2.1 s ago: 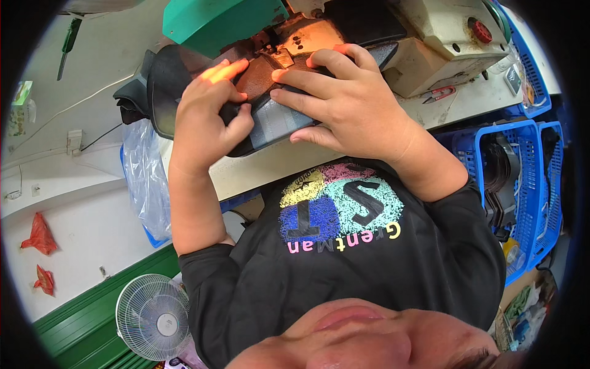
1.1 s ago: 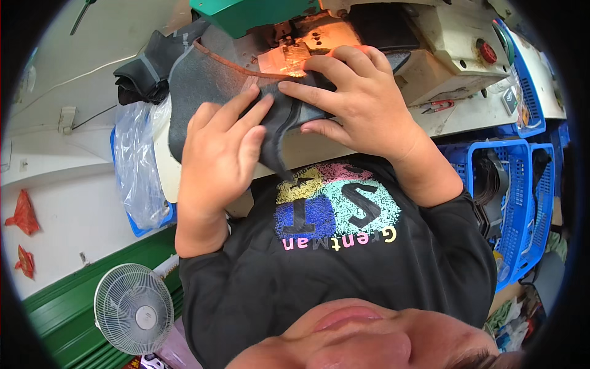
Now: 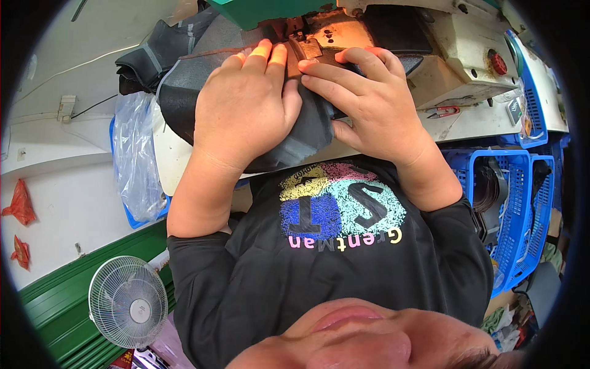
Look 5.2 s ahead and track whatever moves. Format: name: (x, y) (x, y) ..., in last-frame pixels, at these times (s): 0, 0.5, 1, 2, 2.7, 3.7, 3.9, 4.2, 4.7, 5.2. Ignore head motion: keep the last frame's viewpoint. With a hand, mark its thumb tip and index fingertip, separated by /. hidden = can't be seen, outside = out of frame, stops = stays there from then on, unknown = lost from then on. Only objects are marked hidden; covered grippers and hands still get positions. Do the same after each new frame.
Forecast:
dark leather shoe upper with grey tape: (272, 125) (224, 78) (183, 37) (356, 112) (490, 218) hidden hidden hidden hidden hidden
left hand: (287, 79)/(279, 51) (265, 53)/(254, 44) (248, 18)/(247, 12) (261, 131)/(271, 89) (255, 101)/(264, 84) (231, 97)/(237, 76) (211, 91)/(218, 72) (185, 94)/(192, 76) (172, 102)/(178, 83) (169, 102)/(176, 84)
right hand: (334, 111)/(313, 81) (318, 126)/(316, 87) (317, 123)/(315, 83) (410, 140)/(407, 125) (476, 211)/(479, 200) (495, 199)/(506, 198) (482, 212)/(497, 210) (469, 224)/(491, 202) (464, 226)/(485, 201) (467, 230)/(489, 203)

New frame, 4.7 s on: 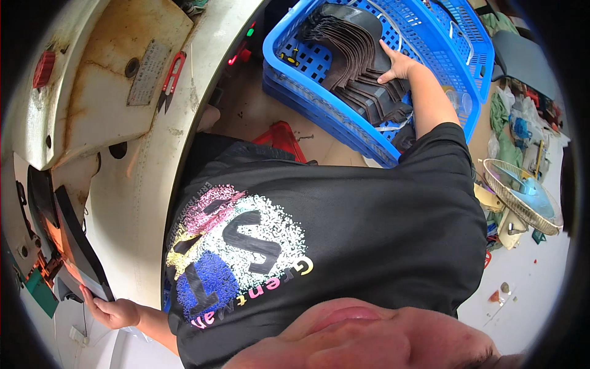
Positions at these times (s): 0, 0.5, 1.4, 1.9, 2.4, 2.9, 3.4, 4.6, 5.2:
stack of curved dark leather pieces: (350, 42) (353, 41) (354, 40) (354, 40) (354, 40) (339, 42) (337, 42) (355, 46) (355, 46)
right hand: (380, 83)/(377, 39) (385, 84)/(381, 38) (372, 92)/(379, 46) (364, 112)/(371, 71) (367, 107)/(379, 71) (336, 50)/(355, 30) (348, 38)/(361, 32) (371, 30)/(380, 29) (375, 110)/(382, 72)

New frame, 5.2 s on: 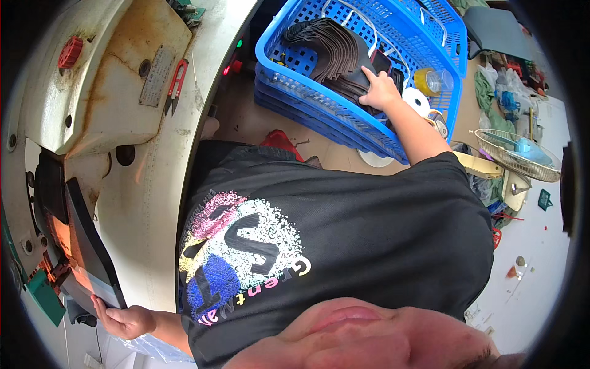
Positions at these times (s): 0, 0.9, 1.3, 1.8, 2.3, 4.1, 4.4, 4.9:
dark leather shoe upper with grey tape: hidden hidden hidden hidden hidden (67, 251) (88, 353) (149, 300)
smartphone with red edge: (381, 64) (382, 60) (383, 59) (404, 50) (400, 53) hidden hidden hidden
left hand: (103, 313)/(94, 301) (107, 311)/(95, 296) (107, 317)/(96, 304) (109, 322)/(97, 309) (109, 323)/(97, 310) (76, 263)/(74, 270) outside/(100, 367) (101, 276)/(110, 290)
right hand: (362, 102)/(363, 66) (373, 57)/(382, 62) (368, 63)/(382, 65) (386, 52)/(411, 65) (393, 67)/(414, 53) (151, 204)/(144, 234) (146, 205)/(130, 232) (138, 277)/(129, 299)

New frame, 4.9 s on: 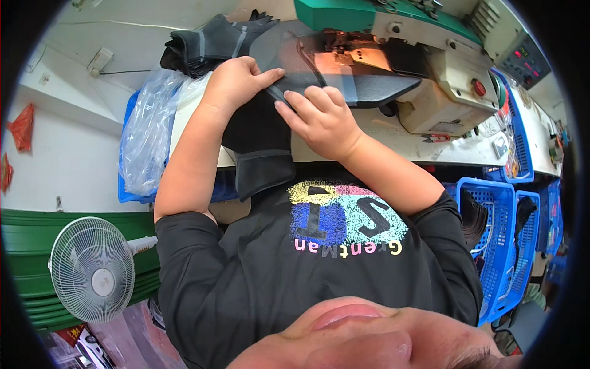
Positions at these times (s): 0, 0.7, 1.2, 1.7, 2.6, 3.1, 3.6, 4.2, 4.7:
dark leather shoe upper with grey tape: (261, 129) (362, 113) (360, 107) (363, 109) (351, 108) (325, 102) (312, 115) (262, 92) (239, 100)
left hand: (278, 78)/(252, 85) (310, 78)/(317, 68) (323, 74)/(316, 57) (330, 73)/(320, 56) (324, 65)/(310, 55) (312, 58)/(305, 50) (327, 71)/(310, 53) (303, 57)/(300, 35) (276, 31)/(272, 26)
right hand: (298, 119)/(278, 107) (384, 122)/(380, 108) (379, 109)/(378, 95) (384, 109)/(385, 95) (379, 105)/(373, 92) (354, 106)/(345, 94) (337, 127)/(331, 111) (345, 108)/(334, 94) (343, 109)/(331, 94)

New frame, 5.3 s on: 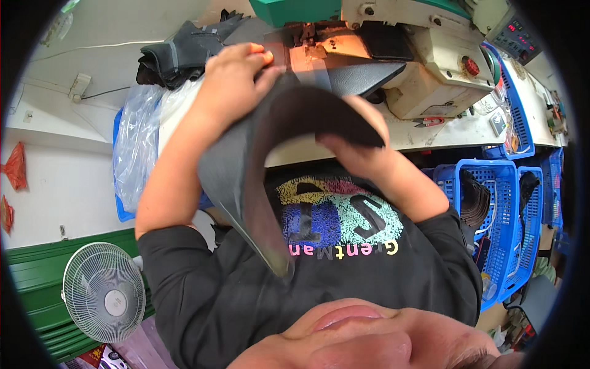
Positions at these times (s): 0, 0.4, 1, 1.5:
dark leather shoe upper with grey tape: (258, 138) (305, 171) (327, 173) (313, 146)
left hand: (274, 69)/(265, 57) (295, 72)/(288, 54) (303, 68)/(291, 56) (285, 47)/(280, 39)
right hand: (315, 143)/(309, 123) (352, 173)/(344, 151) (372, 166)/(368, 149) (376, 134)/(361, 121)

